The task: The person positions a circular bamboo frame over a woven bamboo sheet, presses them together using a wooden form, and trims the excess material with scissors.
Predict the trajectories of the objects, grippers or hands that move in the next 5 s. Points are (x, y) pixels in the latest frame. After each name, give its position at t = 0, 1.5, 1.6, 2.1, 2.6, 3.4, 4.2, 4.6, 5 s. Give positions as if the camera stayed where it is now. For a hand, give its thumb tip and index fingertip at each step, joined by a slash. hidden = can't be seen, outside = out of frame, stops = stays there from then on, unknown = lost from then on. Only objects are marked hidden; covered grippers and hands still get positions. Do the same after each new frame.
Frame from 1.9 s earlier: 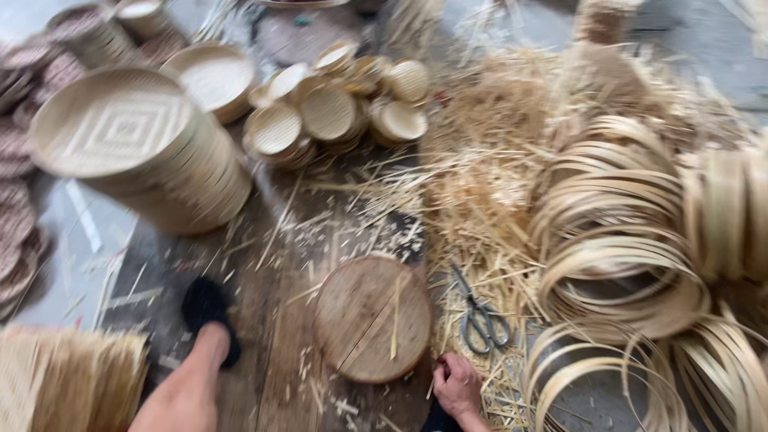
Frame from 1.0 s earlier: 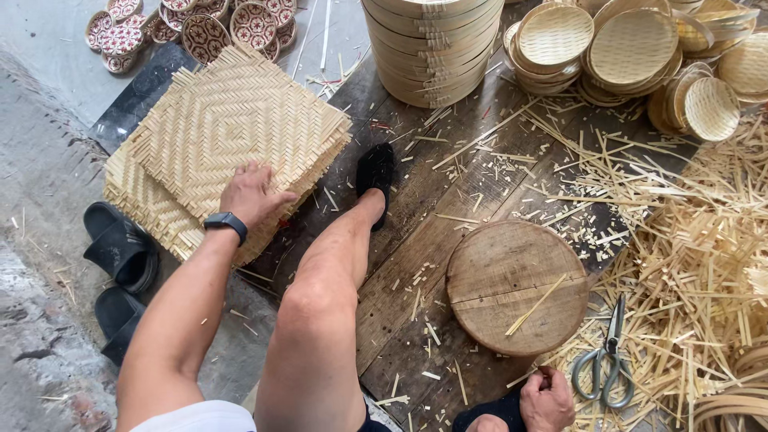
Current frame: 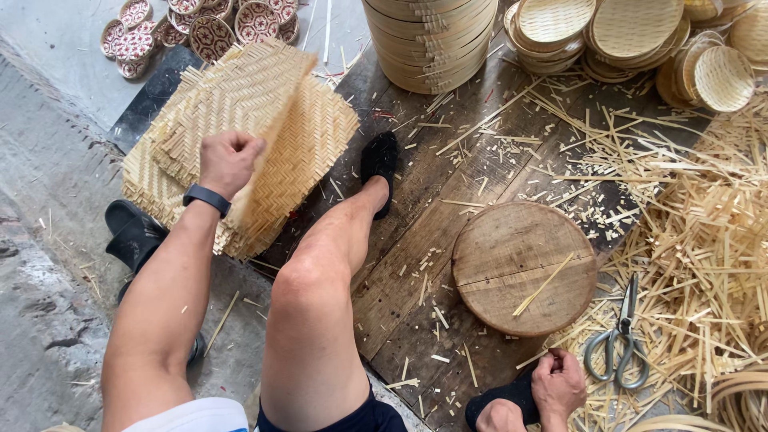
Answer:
woven bamboo sheet: (240, 120) (525, 274) (559, 285) (506, 274) stops
circular bamboo hoop: hidden hidden hidden hidden hidden outside (539, 287) (532, 299) (542, 283)
left hand: (257, 141)/(256, 146) (466, 257)/(458, 253) (495, 300)/(494, 296) (444, 251)/(438, 240) (476, 300)/(498, 263) (475, 329)/(497, 286) (469, 217)/(482, 239) (467, 224)/(470, 237) (464, 223)/(475, 243)
right hand: (548, 356)/(551, 352) (488, 314)/(514, 287) (488, 315)/(514, 289) (480, 314)/(504, 286) (492, 314)/(514, 287) outside (635, 346)/(650, 333) (625, 351)/(615, 331) (637, 352)/(609, 331)

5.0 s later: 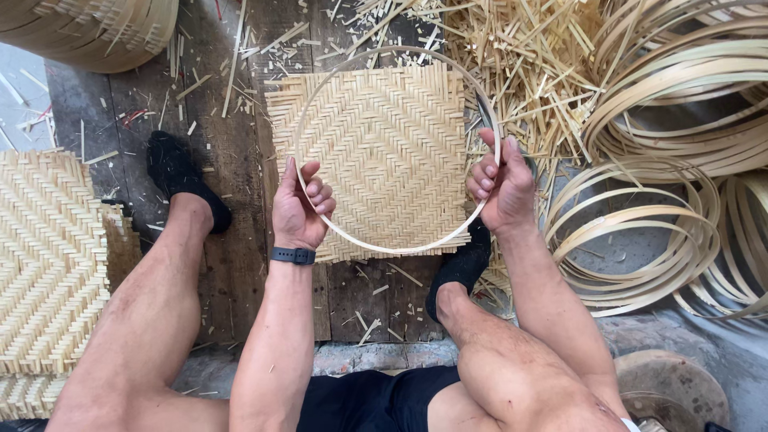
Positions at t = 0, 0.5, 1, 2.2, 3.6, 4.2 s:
circular bamboo hoop: (397, 150) (404, 167) (389, 151) (374, 157) (377, 152) (369, 151)
left hand: (287, 160)/(314, 169) (288, 169)/(311, 186) (278, 174)/(295, 196) (277, 164)/(277, 156) (311, 161)/(305, 162) (307, 146)/(293, 134)
right hand: (513, 138)/(483, 137) (526, 122)/(505, 149) (502, 126)/(483, 128) (458, 150)/(458, 128) (456, 141)/(460, 131) (439, 145)/(450, 124)

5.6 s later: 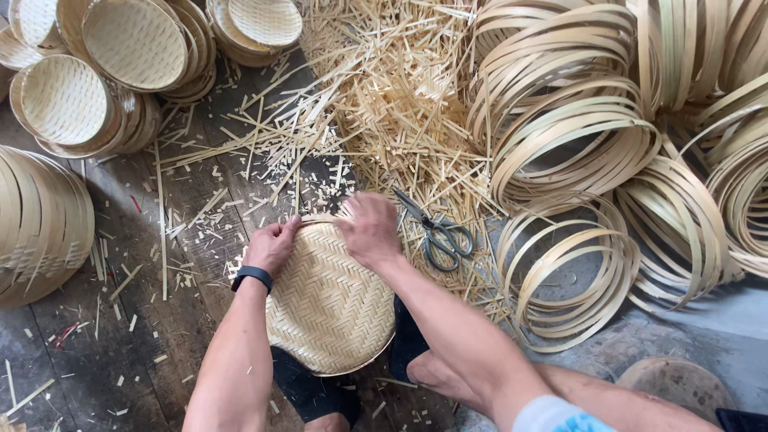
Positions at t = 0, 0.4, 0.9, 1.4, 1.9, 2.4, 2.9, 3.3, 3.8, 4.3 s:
woven bamboo sheet: (328, 296) (326, 298) (333, 306) (330, 307) (346, 287) (348, 305) (330, 243) (309, 268) (341, 251) (342, 252)
circular bamboo hoop: (328, 296) (326, 298) (336, 300) (334, 300) (346, 289) (348, 307) (354, 307) (349, 320) (340, 320) (342, 322)
round wooden form: hidden hidden hidden hidden hidden hidden (355, 306) (353, 319) (340, 320) (342, 322)
metal scissors: (434, 230) (434, 230) (434, 230) (434, 230) (434, 230) (434, 230) (434, 230) (437, 244) (456, 269) (412, 280)
left hand: (297, 215)/(290, 235) (297, 219)/(292, 239) (255, 251)/(253, 246) (255, 270)/(265, 274) (252, 316)/(251, 318) (258, 328)/(275, 332) (231, 328)/(280, 308) (318, 300)/(281, 302) (382, 331)/(362, 288) (385, 330)/(369, 291)
right hand: (331, 221)/(341, 213) (350, 213)/(358, 241) (262, 252)/(300, 251) (267, 259)/(299, 247) (496, 284)/(509, 266) (408, 265)/(399, 270) (433, 244)/(403, 251) (444, 270)/(453, 253) (460, 296)/(469, 285) (420, 293)/(436, 285)

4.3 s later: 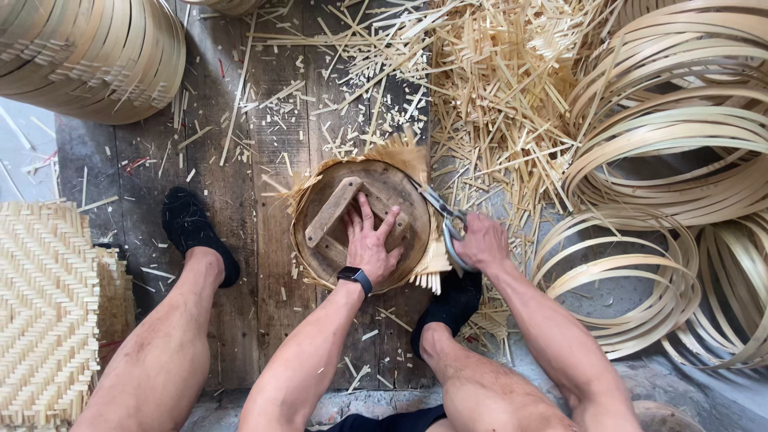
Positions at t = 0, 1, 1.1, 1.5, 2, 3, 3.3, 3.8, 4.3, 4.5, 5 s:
woven bamboo sheet: (386, 158) (387, 301) (386, 303) (377, 307) (397, 162) (295, 223) (295, 220) (304, 180) (322, 160) (339, 152) (370, 146)
metal scissors: (446, 216) (458, 211) (469, 213) (442, 201) (450, 203) (457, 209) (435, 193) (445, 200) (445, 204) (447, 203) (438, 190)
left hand: (401, 250)/(399, 207) (391, 266)/(394, 228) (412, 251)/(374, 209) (404, 263)/(384, 211) (383, 278)/(388, 221) (410, 251)/(389, 194) (408, 256)/(395, 196) (395, 266)/(396, 211) (417, 242)/(376, 204) (418, 250)/(383, 204) (406, 267)/(389, 209)
right hand: (450, 231)/(469, 230) (471, 219)/(482, 223) (472, 224)/(491, 221) (462, 211)/(473, 208) (470, 206)/(479, 209) (474, 221)/(486, 214) (458, 202)/(470, 195) (466, 212)/(470, 211) (467, 212)/(473, 211) (458, 217)/(481, 209) (455, 205)/(475, 204)

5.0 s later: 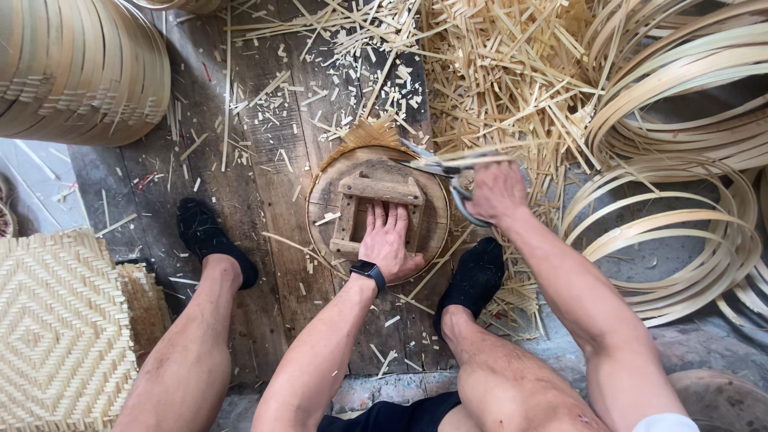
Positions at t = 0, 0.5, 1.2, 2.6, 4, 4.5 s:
woven bamboo sheet: (366, 137) (400, 142) hidden hidden hidden hidden
metal scissors: (450, 170) (444, 176) (469, 186) (517, 171) (517, 178) (513, 200)
left hand: (420, 256)/(395, 199) (402, 271)/(404, 215) (384, 264)/(402, 228) (406, 167)/(401, 157) (306, 124)/(259, 120) (351, 211)/(357, 183)
right hand: (468, 184)/(490, 181) (474, 178)/(487, 167) (491, 188)/(496, 179) (507, 206)/(525, 194) (453, 225)/(462, 221) (519, 235)/(529, 214)

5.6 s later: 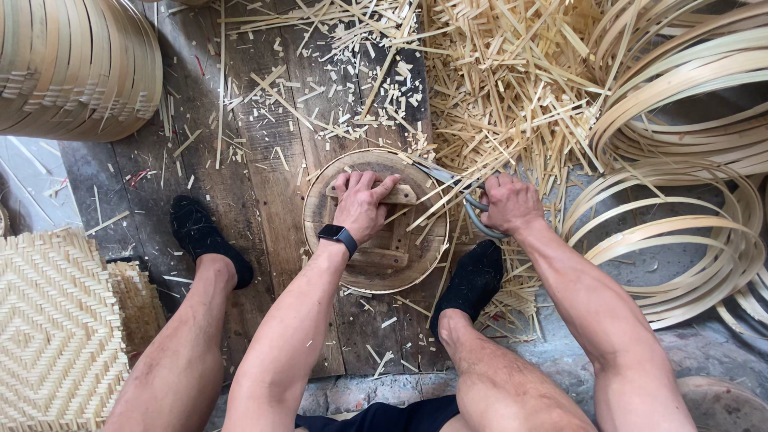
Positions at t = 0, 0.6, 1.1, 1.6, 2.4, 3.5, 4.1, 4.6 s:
woven bamboo sheet: hidden hidden hidden hidden hidden hidden (221, 203) (344, 190)
circular bamboo hoop: (376, 221) (377, 219) (387, 224) (383, 220) (379, 221) (380, 206) (214, 207) (341, 192)
round wooden form: (376, 221) (377, 219) (387, 225) (381, 222) (379, 222) (380, 207) (454, 219) hidden
metal scissors: (462, 185) (457, 175) (525, 174) stops
left hand: (380, 208)/(397, 177) (390, 208)/(399, 175) (400, 151)/(389, 147) (371, 147)/(362, 154) (315, 246)/(316, 246) (304, 229)/(322, 232) (124, 211)/(137, 202) (252, 175)/(254, 162)
right hand: (490, 197)/(497, 196) (475, 189)/(491, 188) (460, 216)/(467, 211) (442, 223)/(458, 223) (440, 242)/(450, 230) (364, 269)/(376, 229) (517, 220)/(479, 183) (456, 225)/(438, 224)

